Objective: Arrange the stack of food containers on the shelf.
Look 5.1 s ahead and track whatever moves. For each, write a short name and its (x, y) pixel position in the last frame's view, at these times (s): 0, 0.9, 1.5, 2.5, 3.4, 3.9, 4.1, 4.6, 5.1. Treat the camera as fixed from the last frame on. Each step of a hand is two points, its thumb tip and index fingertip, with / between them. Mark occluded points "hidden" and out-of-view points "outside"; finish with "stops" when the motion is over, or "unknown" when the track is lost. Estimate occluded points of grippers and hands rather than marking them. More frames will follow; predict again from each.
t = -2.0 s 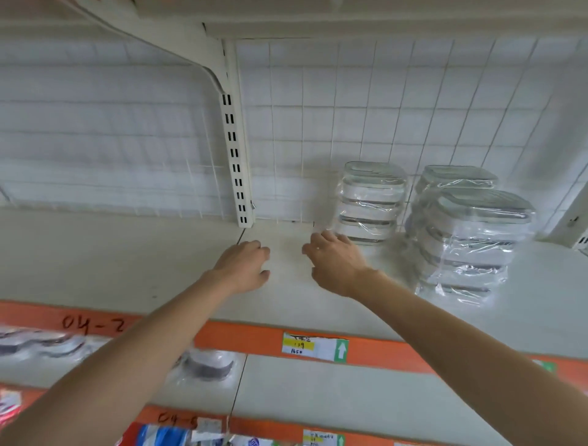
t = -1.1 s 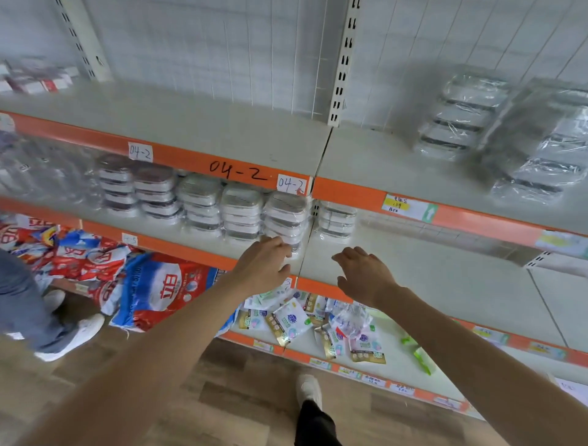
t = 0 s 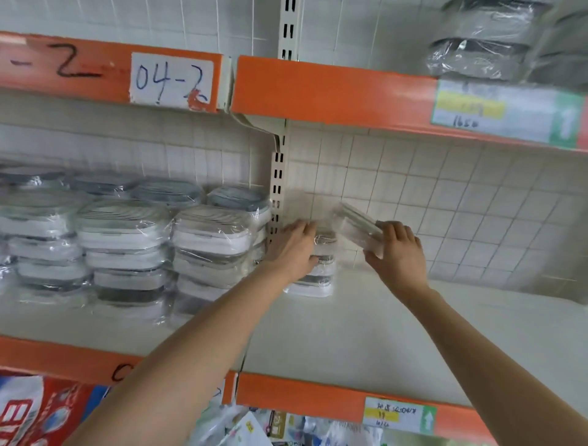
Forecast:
wrapped clear food container with greenish lid: (360, 230) (455, 331) outside (484, 41) (451, 102) (495, 95) (509, 81) stops
wrapped clear food container with greenish lid: (318, 243) (317, 289) outside (332, 56) (321, 81) (320, 81) (351, 61) (366, 86) (356, 88)
left hand: (316, 251)/(313, 215) (258, 365)/(293, 289) outside (343, 83)/(338, 56) (324, 100)/(322, 68) (318, 98)/(323, 68) (334, 75)/(354, 36) (320, 48)/(373, 48) (349, 63)/(349, 33)
right hand: (369, 250)/(379, 226) (524, 438)/(493, 343) outside (510, 68)/(473, 26) (436, 70)/(428, 65) (499, 103)/(470, 73) (509, 75)/(472, 56) (484, 33)/(433, 52) (398, 107)/(366, 52)

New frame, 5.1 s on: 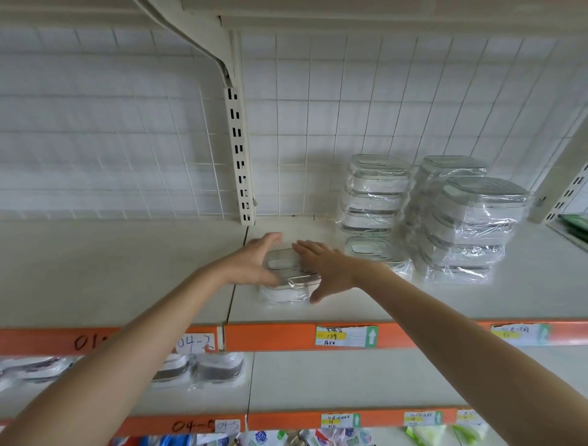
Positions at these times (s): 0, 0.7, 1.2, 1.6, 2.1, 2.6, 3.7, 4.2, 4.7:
wrapped clear food container with greenish lid: (289, 275) (374, 241) (373, 240) (375, 238) (376, 244) stops
wrapped clear food container with greenish lid: (276, 370) (276, 370) (276, 370) (276, 370) (276, 370) (276, 370) (279, 323) (329, 345) (334, 387)
wrapped clear food container with greenish lid: (284, 336) (284, 336) (284, 336) (284, 336) (284, 336) (284, 336) (284, 336) (288, 325) (293, 379)
left hand: (281, 284)/(282, 234) (354, 257)/(349, 234) (370, 268)/(349, 231) (339, 265)/(330, 238) (221, 317)/(222, 300) outside/(174, 426) (276, 356)/(267, 338) (290, 343)/(283, 306) (291, 406)/(287, 361)
right hand: (310, 298)/(294, 242) (386, 263)/(376, 214) (385, 259)/(373, 217) (381, 258)/(375, 218) (279, 313)/(266, 285) (249, 438)/(235, 395) (276, 335)/(284, 297) (321, 369)/(340, 330) (326, 416)/(347, 367)

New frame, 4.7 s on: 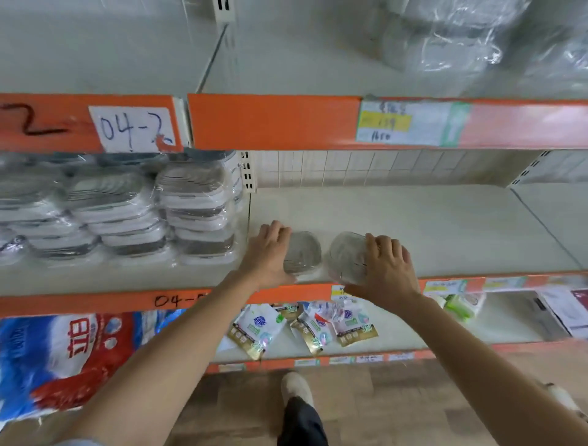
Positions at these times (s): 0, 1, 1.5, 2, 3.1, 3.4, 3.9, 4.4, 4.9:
wrapped clear food container with greenish lid: (350, 257) (362, 60) (283, 25) (293, 15) outside outside outside outside outside
wrapped clear food container with greenish lid: (298, 253) (201, 85) (198, 40) (186, 32) (185, 32) outside outside outside outside
left hand: (296, 279)/(290, 233) (207, 133)/(154, 1) (209, 63)/outside (187, 52)/outside (181, 49)/outside outside outside outside outside
right hand: (341, 286)/(368, 234) (338, 151)/outside (273, 62)/outside (263, 13)/outside outside outside outside outside outside

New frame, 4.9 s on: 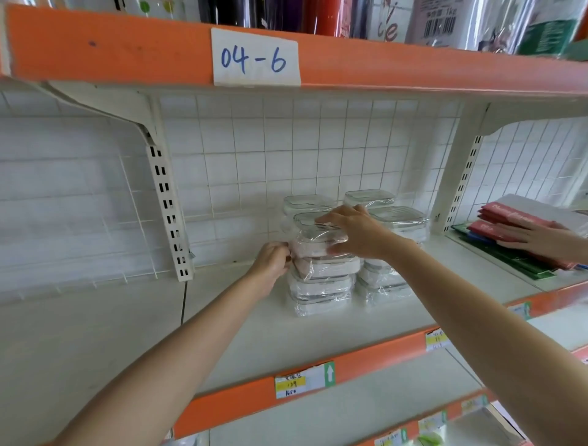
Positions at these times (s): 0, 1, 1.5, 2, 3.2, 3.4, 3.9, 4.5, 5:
wrapped clear food container with grey lid: hidden hidden hidden hidden outside outside outside (156, 419) (232, 416)
wrapped clear food container with grey lid: hidden hidden hidden hidden (161, 440) (161, 440) (161, 440) (161, 440) (167, 424)
left hand: (290, 255)/(299, 252) (315, 278)/(294, 249) (314, 279)/(297, 248) (285, 280)/(280, 246) outside outside outside outside/(148, 437) outside/(170, 389)
right hand: (325, 251)/(314, 218) (322, 253)/(318, 216) (322, 249)/(321, 222) (317, 247)/(308, 215) outside outside outside (159, 442)/(174, 377) (235, 435)/(250, 387)

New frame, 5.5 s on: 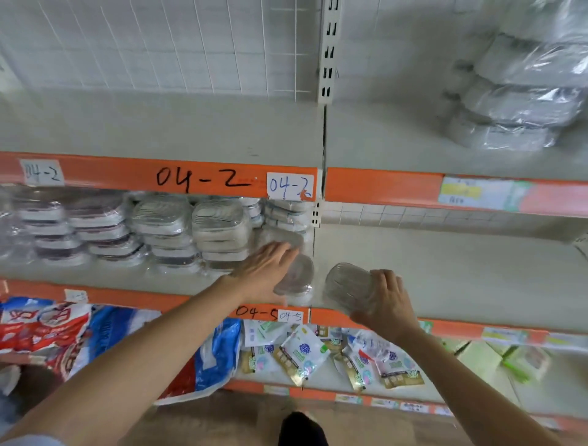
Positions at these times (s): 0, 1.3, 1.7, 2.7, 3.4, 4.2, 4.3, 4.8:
wrapped clear food container with grey lid: (350, 288) (376, 114) (379, 120) (382, 110) stops
wrapped clear food container with grey lid: (278, 248) (347, 56) (371, 85) (380, 76) (381, 76) (389, 76) stops
left hand: (289, 302)/(299, 243) (360, 80)/(343, 38) (364, 45)/(345, 39) (371, 96)/(367, 54) (366, 96)/(366, 51) (251, 161)/(249, 155) (228, 196)/(230, 183) (177, 322)/(191, 292)
right hand: (348, 312)/(368, 271) (384, 128)/(390, 65) (414, 74)/(381, 44) (383, 86)/(384, 63) (389, 81)/(387, 61) (308, 152)/(303, 130) (301, 180)/(297, 154) (303, 314)/(300, 277)

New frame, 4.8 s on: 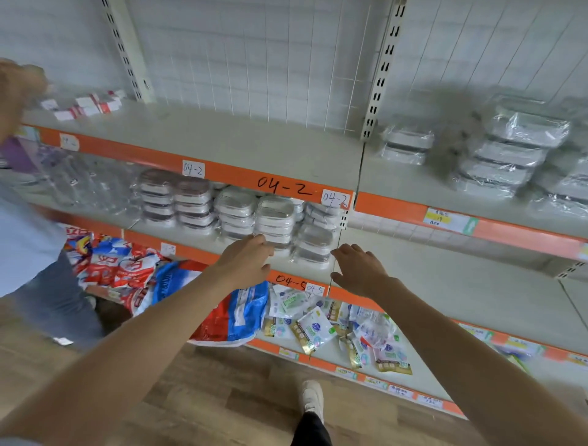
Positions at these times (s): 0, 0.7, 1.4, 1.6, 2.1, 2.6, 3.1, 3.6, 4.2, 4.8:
wrapped clear food container with grey lid: (314, 240) (312, 238) (348, 274) (347, 282) (355, 270) (389, 174) (395, 132) (414, 115) stops
wrapped clear food container with grey lid: (311, 258) (311, 258) (321, 258) (317, 263) (300, 244) (334, 164) (331, 119) (380, 90) (418, 96) (422, 95)
left hand: (270, 260)/(274, 248) (289, 266)/(289, 255) (319, 270)/(317, 241) (318, 277)/(314, 248) (302, 268)/(298, 220) (339, 179)/(330, 143) (339, 132)/(333, 100) (384, 103)/(381, 72) (415, 60)/(413, 64) (414, 111)/(402, 90)
right hand: (332, 269)/(332, 251) (312, 246)/(325, 226) (346, 288)/(362, 273) (347, 298)/(364, 280) (356, 296)/(376, 258) (390, 201)/(410, 159) (391, 147)/(397, 117) (411, 124)/(416, 94) (438, 95)/(439, 69) (426, 105)/(434, 77)

